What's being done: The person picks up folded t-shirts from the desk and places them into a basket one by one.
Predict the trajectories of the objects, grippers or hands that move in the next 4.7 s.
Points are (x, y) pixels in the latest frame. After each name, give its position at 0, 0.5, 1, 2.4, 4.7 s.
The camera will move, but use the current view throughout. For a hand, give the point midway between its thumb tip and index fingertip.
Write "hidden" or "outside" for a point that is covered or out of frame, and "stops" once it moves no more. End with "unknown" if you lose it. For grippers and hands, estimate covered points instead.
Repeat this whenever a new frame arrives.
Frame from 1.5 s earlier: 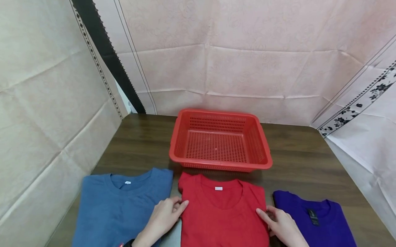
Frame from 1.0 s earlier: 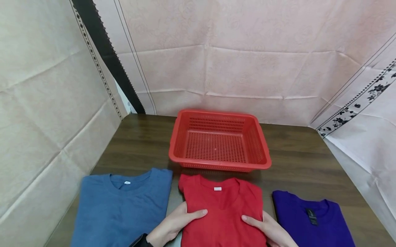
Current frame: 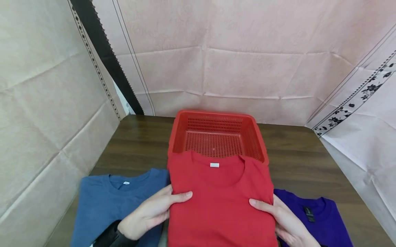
folded red t-shirt: (221, 204) (221, 164) (219, 140) (214, 145) (215, 145)
folded blue t-shirt: (118, 209) (118, 209) (118, 209) (118, 209) (129, 208)
left hand: (190, 188) (193, 154) (195, 130) (198, 156) (106, 204)
right hand: (251, 194) (248, 159) (241, 136) (229, 160) (155, 193)

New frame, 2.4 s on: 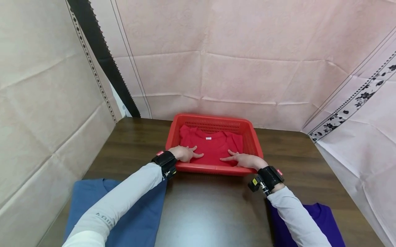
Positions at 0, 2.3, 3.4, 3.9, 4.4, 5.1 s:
folded blue t-shirt: (126, 218) (125, 214) (144, 192) (184, 165) (210, 144) (213, 147)
left hand: (195, 160) (100, 209) unknown
right hand: (226, 164) (151, 197) (177, 169) (213, 151) (235, 136) (239, 140)

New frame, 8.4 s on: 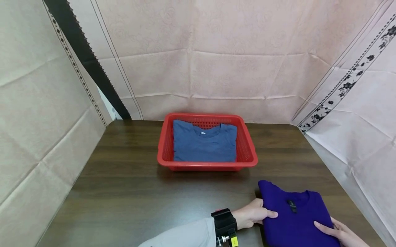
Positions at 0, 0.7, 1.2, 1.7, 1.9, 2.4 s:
folded purple t-shirt: (296, 219) (295, 204) (255, 174) (224, 146) (212, 140) hidden
left hand: (276, 212) (266, 188) (235, 163) (206, 139) (194, 133) unknown

